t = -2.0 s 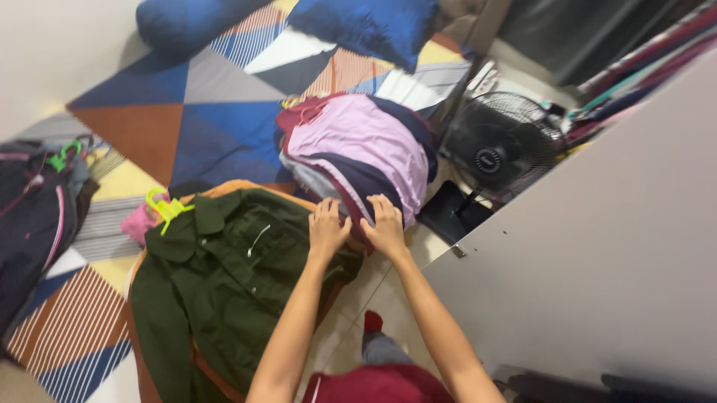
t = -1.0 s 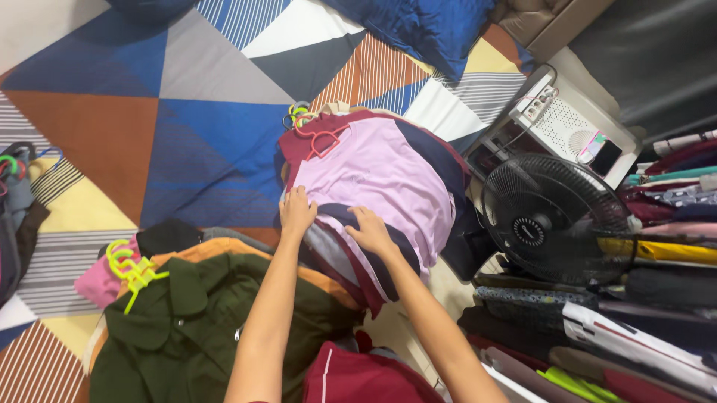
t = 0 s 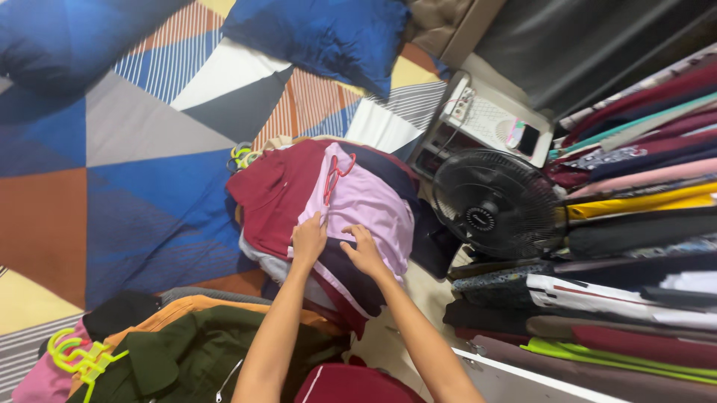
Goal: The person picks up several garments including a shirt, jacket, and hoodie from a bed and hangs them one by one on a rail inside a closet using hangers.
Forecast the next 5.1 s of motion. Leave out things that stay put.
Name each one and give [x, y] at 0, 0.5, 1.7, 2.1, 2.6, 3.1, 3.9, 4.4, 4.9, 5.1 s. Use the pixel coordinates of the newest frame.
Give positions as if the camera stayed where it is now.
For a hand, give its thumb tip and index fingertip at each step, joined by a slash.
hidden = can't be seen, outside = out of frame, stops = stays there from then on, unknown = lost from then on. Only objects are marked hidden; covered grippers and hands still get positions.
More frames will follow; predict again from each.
lilac shirt with navy sleeves on a red hanger: [361, 215] [360, 217] [398, 351] [450, 374] [640, 378] outside outside outside stops
left hand: [326, 220]/[320, 217] [377, 234]/[372, 233] [461, 388]/[448, 371] outside outside outside outside outside [563, 317]/[560, 303] [467, 321]/[459, 308]
right hand: [342, 245]/[344, 232] [378, 250]/[381, 240] [500, 307]/[517, 289] [589, 377]/[568, 373] outside outside outside outside [602, 335]/[622, 318] [496, 325]/[506, 309]

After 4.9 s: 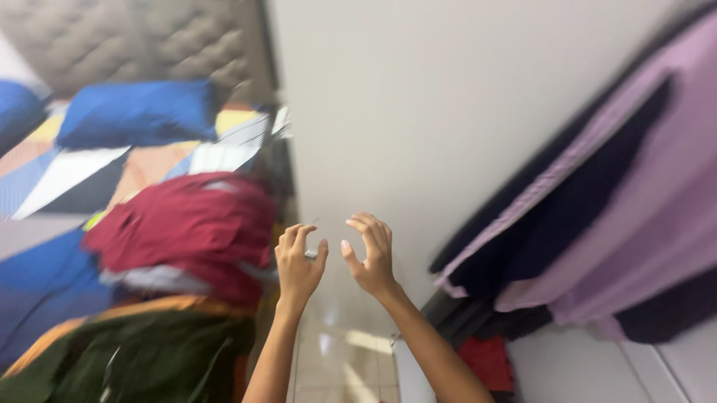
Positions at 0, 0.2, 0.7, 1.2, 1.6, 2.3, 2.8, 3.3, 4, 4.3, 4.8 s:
maroon hoodie on a black hanger: [190, 233] [190, 233] [190, 233] [190, 233] [190, 233] [190, 233] [168, 194] [154, 183] [115, 170] [112, 178] [110, 243]
left hand: [325, 242]/[315, 228] [274, 275]/[264, 264] [219, 314]/[210, 310] [196, 303]/[189, 303] [185, 265]/[180, 267] [181, 261]/[164, 253] [186, 262]/[167, 262] [189, 231]/[185, 243] [178, 210]/[183, 219] [186, 226]/[193, 233] [188, 269]/[196, 277]
right hand: [345, 243]/[349, 223] [290, 269]/[291, 251] [235, 302]/[232, 286] [229, 281]/[228, 270] [201, 260]/[201, 252] [211, 246]/[211, 236] [216, 247]/[217, 236] [211, 243]/[212, 232] [206, 224]/[213, 211] [206, 230]/[213, 217] [226, 260]/[229, 245]

